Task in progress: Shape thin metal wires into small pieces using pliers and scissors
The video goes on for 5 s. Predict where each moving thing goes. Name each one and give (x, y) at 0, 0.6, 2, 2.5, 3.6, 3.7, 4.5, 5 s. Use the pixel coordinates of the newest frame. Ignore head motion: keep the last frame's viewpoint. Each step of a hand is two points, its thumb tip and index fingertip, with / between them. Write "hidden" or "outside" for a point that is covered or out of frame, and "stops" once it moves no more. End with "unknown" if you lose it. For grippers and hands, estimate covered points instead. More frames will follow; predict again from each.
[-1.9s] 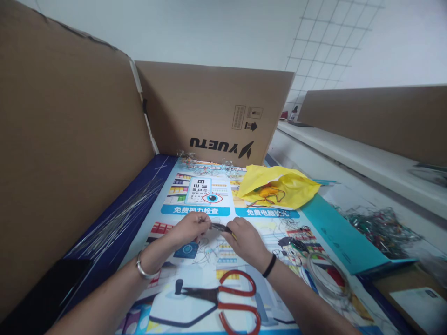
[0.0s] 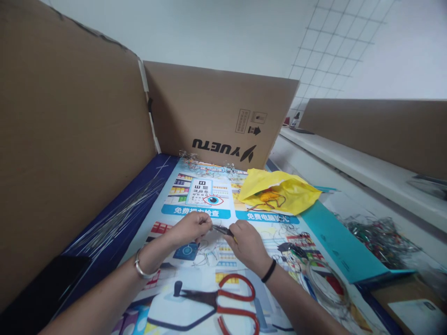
left hand: (212, 226)/(210, 231) (211, 228)/(210, 233) (209, 228)/(208, 231) (209, 228)/(209, 229) (216, 225)/(215, 227) (217, 226)/(215, 227) (219, 225)/(212, 227) (220, 221)/(213, 223)

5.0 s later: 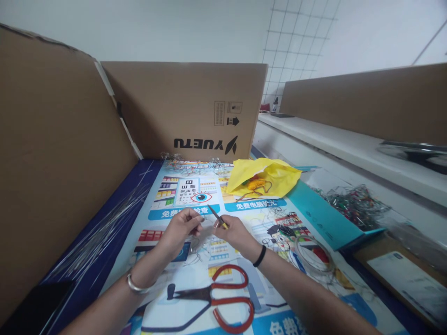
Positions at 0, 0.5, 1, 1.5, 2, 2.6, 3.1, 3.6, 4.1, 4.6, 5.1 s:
pliers with yellow and black handles: (219, 220) (223, 212) (222, 214) (223, 212) (224, 212) (224, 219) stops
left hand: (205, 217)/(199, 220) (208, 222)/(203, 225) (206, 217)/(201, 221) (211, 225)/(206, 228) (209, 223)/(205, 226) (206, 219)/(202, 225) (208, 222)/(204, 226) (208, 222)/(203, 224) (207, 221)/(203, 224) (206, 221)/(202, 223) (206, 223)/(207, 225)
right hand: (214, 230)/(217, 230) (218, 222)/(221, 225) (218, 227)/(219, 227) (215, 223)/(218, 225) (219, 221)/(220, 222) (226, 222)/(230, 223) stops

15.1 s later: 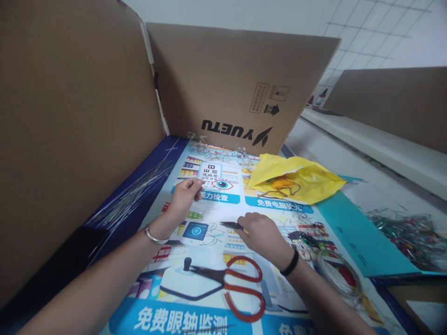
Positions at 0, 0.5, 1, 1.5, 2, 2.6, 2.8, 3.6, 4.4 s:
pliers with yellow and black handles: (235, 226) (227, 228) (225, 224) (223, 223) (216, 223) (223, 226) (231, 230) (238, 213) (235, 208)
thin bent silver wire piece: (207, 200) (208, 206) (206, 207) (204, 207) (203, 208) (204, 207) (205, 206) (219, 211) (217, 213)
left hand: (204, 181)/(203, 187) (207, 188)/(205, 194) (206, 190)/(205, 197) (202, 186)/(203, 190) (201, 186)/(203, 190) (201, 185)/(202, 190) (202, 187)/(201, 191) (222, 200)/(228, 198) (219, 203)/(224, 204)
right hand: (239, 228)/(243, 228) (235, 230)/(235, 231) (230, 225)/(233, 226) (224, 227)/(230, 226) (218, 227)/(223, 226) (222, 229)/(228, 230) (228, 232)/(235, 236) (237, 217)/(242, 218) (237, 213)/(240, 214)

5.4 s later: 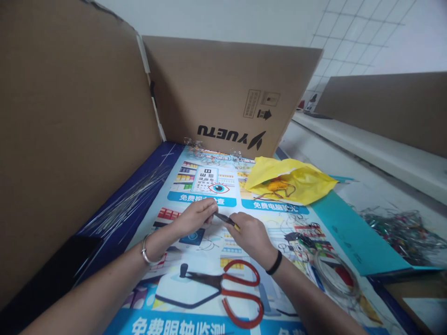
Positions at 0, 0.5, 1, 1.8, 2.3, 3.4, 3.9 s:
pliers with yellow and black handles: (229, 221) (230, 221) (235, 216) (232, 227) (231, 239) (236, 232) (225, 219)
thin bent silver wire piece: (212, 223) (211, 218) (197, 206) (193, 214) (205, 212) (204, 217) (204, 217)
left hand: (218, 205)/(215, 217) (215, 207)/(217, 216) (190, 191)/(194, 194) (184, 207)/(187, 212) (202, 202)/(202, 201) (199, 191)/(198, 197) (157, 248)/(168, 241)
right hand: (227, 224)/(230, 224) (227, 224)/(231, 227) (230, 217)/(233, 221) (229, 231)/(233, 235) (232, 244)/(237, 244) (236, 237)/(243, 237) (223, 222)/(231, 223)

